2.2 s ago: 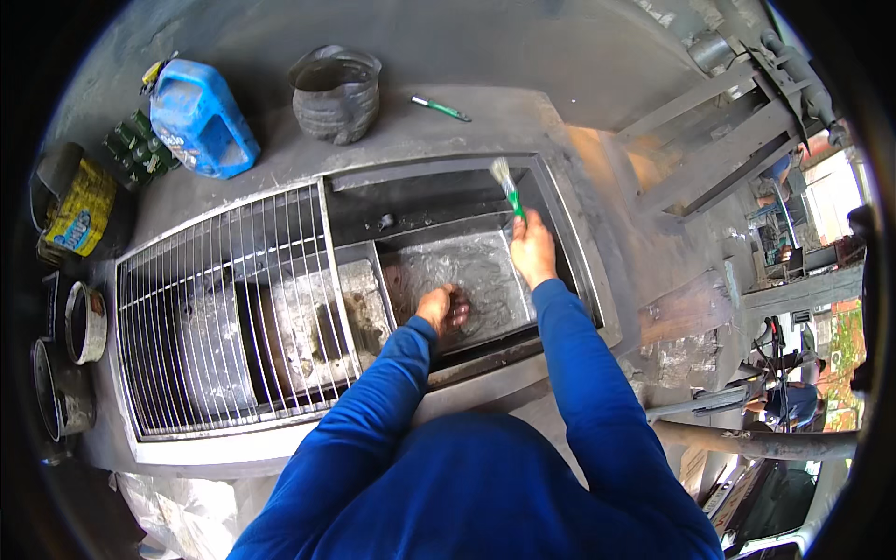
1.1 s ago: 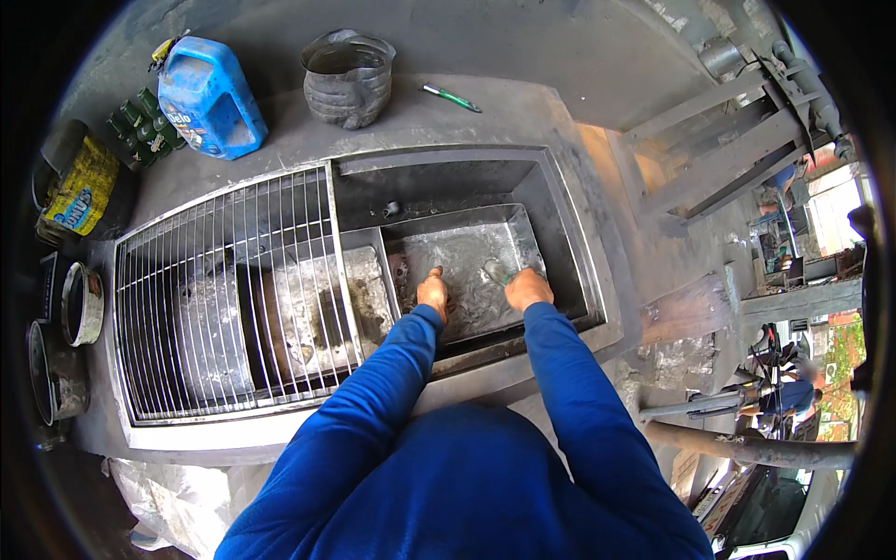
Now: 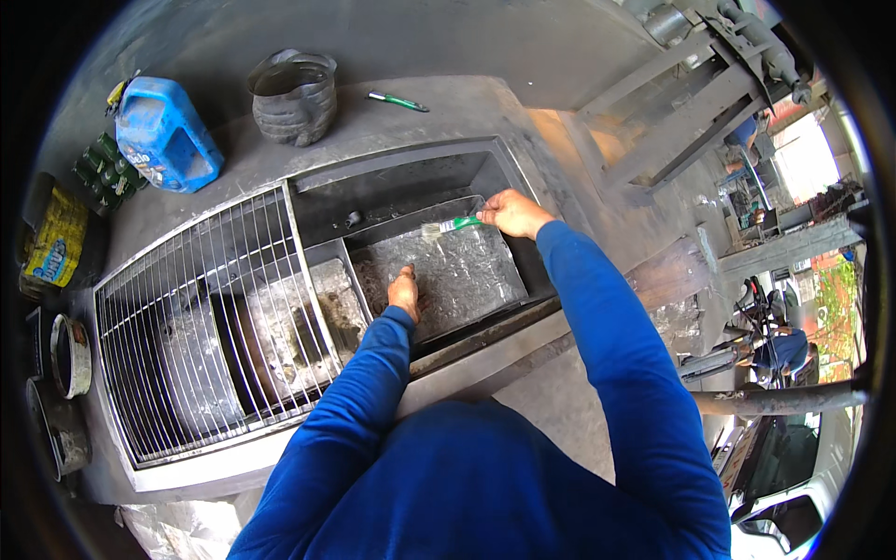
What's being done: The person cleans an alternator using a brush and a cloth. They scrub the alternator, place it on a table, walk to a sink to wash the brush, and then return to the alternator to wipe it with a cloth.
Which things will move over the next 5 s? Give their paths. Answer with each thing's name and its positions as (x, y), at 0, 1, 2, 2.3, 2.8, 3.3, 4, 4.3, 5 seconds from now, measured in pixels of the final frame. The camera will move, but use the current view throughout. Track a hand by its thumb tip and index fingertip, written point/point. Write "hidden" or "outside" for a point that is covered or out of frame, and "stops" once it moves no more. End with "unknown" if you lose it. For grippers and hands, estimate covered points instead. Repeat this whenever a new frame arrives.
green-handled paintbrush: (455, 224) (473, 249) (456, 229) (478, 225) (487, 227) (630, 389) (538, 536) (530, 549) (611, 538)
left hand: (409, 264)/(414, 273) (413, 266)/(420, 277) (401, 266)/(411, 278) (395, 265)/(408, 278) (367, 236)/(381, 241) (536, 265)/(533, 263) (572, 414)/(566, 410) (621, 437)/(619, 437) (639, 443)/(635, 441)
right hand: (497, 222)/(505, 219) (486, 242)/(492, 242) (478, 223)/(483, 218) (486, 219)/(486, 216) (510, 233)/(506, 236) (634, 408)/(621, 401) (527, 540)/(522, 539) (527, 551)/(519, 551) (609, 541)/(603, 541)

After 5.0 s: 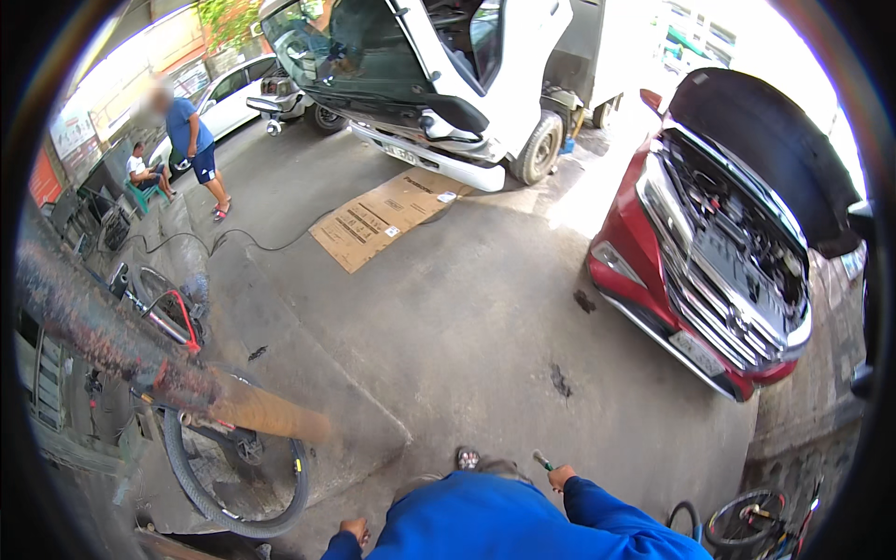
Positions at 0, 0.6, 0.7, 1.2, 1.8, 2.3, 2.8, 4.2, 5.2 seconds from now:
green-handled paintbrush: (545, 463) (483, 342) (482, 333) (398, 265) (310, 211) (309, 202) (287, 184) (214, 173) (151, 213)
left hand: (368, 524)/(367, 530) (337, 401)/(340, 410) (325, 374)/(327, 381) (315, 370)/(320, 375) (274, 321)/(277, 325) (237, 271)/(239, 274) (236, 252)/(239, 256) (191, 219)/(193, 219) (153, 228)/(155, 231)
right hand: (549, 473)/(550, 482) (486, 348)/(490, 354) (486, 341)/(488, 347) (404, 269)/(408, 272) (313, 211)/(318, 214) (312, 202)/(314, 205) (289, 184)/(293, 185) (217, 171)/(219, 171) (154, 209)/(156, 209)

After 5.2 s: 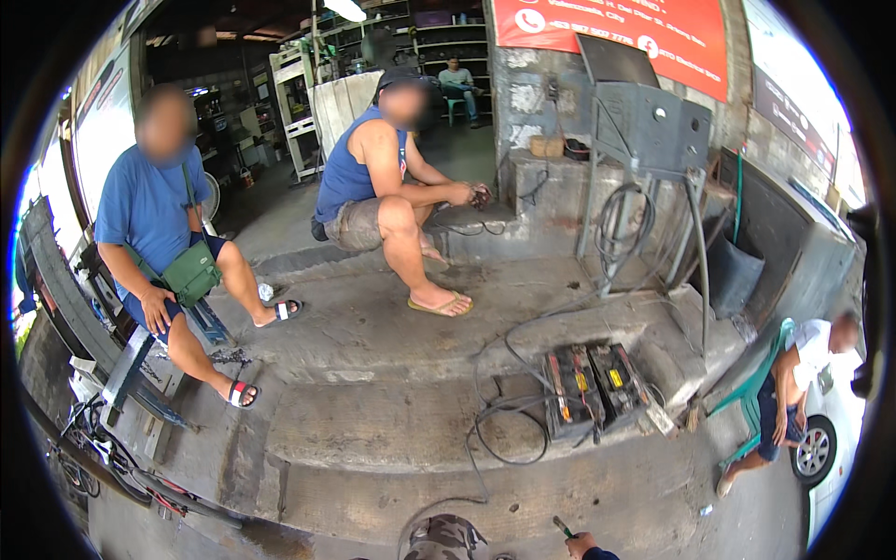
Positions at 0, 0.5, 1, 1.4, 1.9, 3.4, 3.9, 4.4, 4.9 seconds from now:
green-handled paintbrush: (564, 529) (558, 489) (535, 452) (577, 482) (563, 461) (558, 546) (556, 556) (560, 544) (559, 481)
left hand: (372, 559)/outside (374, 517)/(379, 523) (369, 464)/(372, 471) (368, 487)/(373, 494) (371, 459)/(373, 463) (397, 417)/(395, 420) (398, 424)/(396, 428) (388, 436)/(385, 441) (363, 453)/(362, 461)
right hand: (563, 543)/(566, 547) (557, 502)/(565, 510) (539, 465)/(545, 473) (576, 493)/(580, 506) (563, 476)/(566, 484) (547, 557)/outside outside (555, 556)/outside (561, 494)/(563, 501)

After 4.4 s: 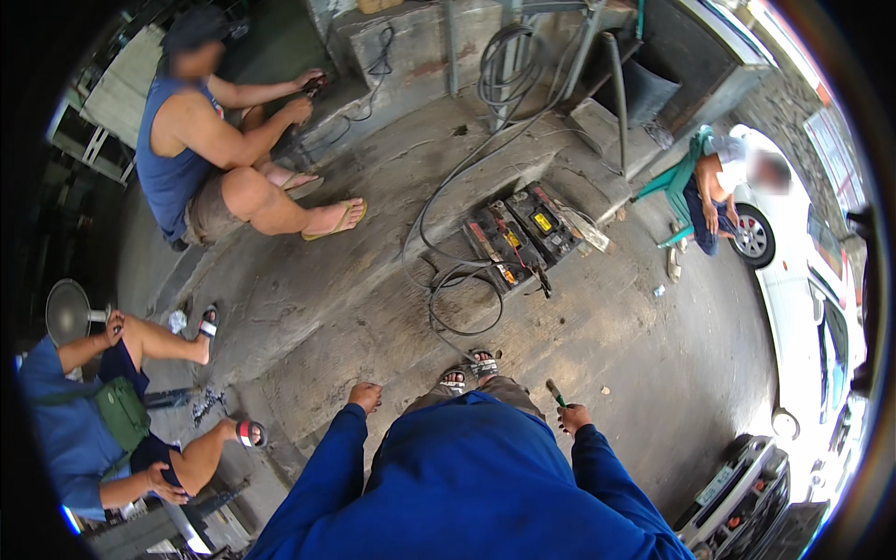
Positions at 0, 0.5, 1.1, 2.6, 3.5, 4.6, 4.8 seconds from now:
green-handled paintbrush: (557, 396) (531, 343) (457, 288) (110, 211) (129, 133) (226, 18) (263, 8)
small dark metal part: hidden hidden hidden (82, 221) (80, 146) (186, 12) outside
left hand: (380, 387)/(380, 391) (374, 414)/(376, 418) (379, 429)/(380, 425) (80, 215)/(87, 217) (79, 143)/(84, 145) (183, 11)/(187, 14) outside
right hand: (558, 409)/(558, 415) (539, 354)/(542, 358) (463, 298)/(477, 295) (112, 215)/(114, 216) (124, 136)/(131, 136) (216, 24)/(217, 28) (253, 14)/(253, 19)

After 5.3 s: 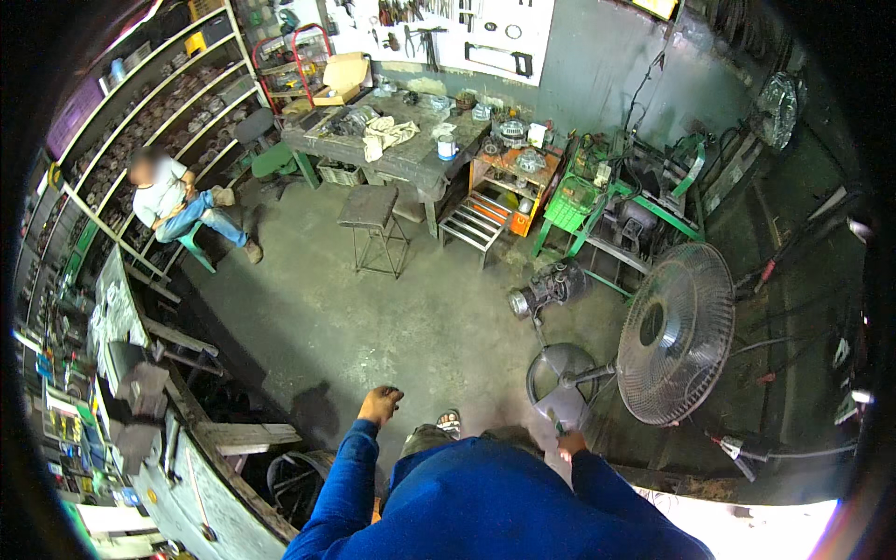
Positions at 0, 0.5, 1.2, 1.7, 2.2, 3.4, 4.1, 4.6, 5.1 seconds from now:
green-handled paintbrush: (559, 427) (515, 311) (521, 265) (487, 217) (485, 240) (520, 288) (470, 269) hidden hidden
stained cream cloth: (386, 136) (386, 136) (386, 136) (389, 135) (406, 89) (474, 174) (488, 190) (437, 295) (438, 357)
small dark metal part: (393, 395) (409, 267) hidden hidden hidden hidden hidden hidden hidden
left hand: (400, 392)/(400, 394) (417, 265)/(414, 270) (401, 155)/(391, 155) (399, 146)/(392, 144) (388, 86)/(389, 80) (495, 215)/(497, 222) (511, 242)/(503, 239) (418, 338)/(410, 356) (430, 423)/(429, 431)
right hand: (554, 436)/(557, 440) (518, 321)/(520, 324) (517, 274)/(517, 276) (482, 218)/(486, 226) (477, 244)/(476, 247) (503, 290)/(500, 290) (468, 272)/(474, 284) (423, 380)/(445, 368) (416, 370)/(423, 385)

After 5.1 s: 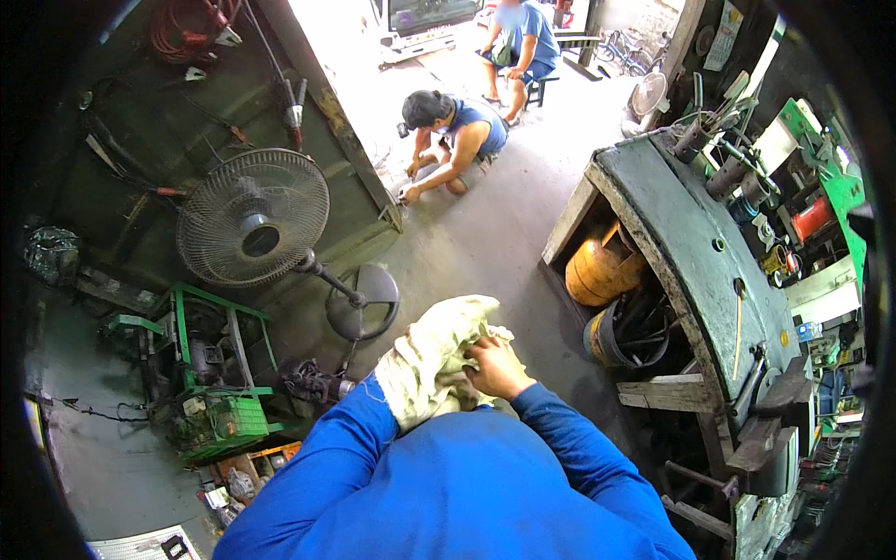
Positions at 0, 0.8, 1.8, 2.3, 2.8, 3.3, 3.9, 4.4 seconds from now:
stained cream cloth: (441, 358) (472, 256) (472, 118) (477, 148) (492, 119) (498, 141) (487, 181) (493, 151)
left hand: (486, 307)/(491, 303) (517, 254)/(522, 251) (493, 132)/(478, 119) (495, 111)/(475, 98) (498, 95)/(480, 95) (494, 116)/(491, 123) (468, 153)/(472, 153) (478, 143)/(474, 140)
right hand: (470, 368)/(472, 352) (526, 228)/(517, 238) (487, 144)/(472, 165) (459, 185)/(458, 191) (481, 142)/(470, 152) (471, 159)/(465, 167) (493, 199)/(486, 201) (509, 180)/(491, 177)

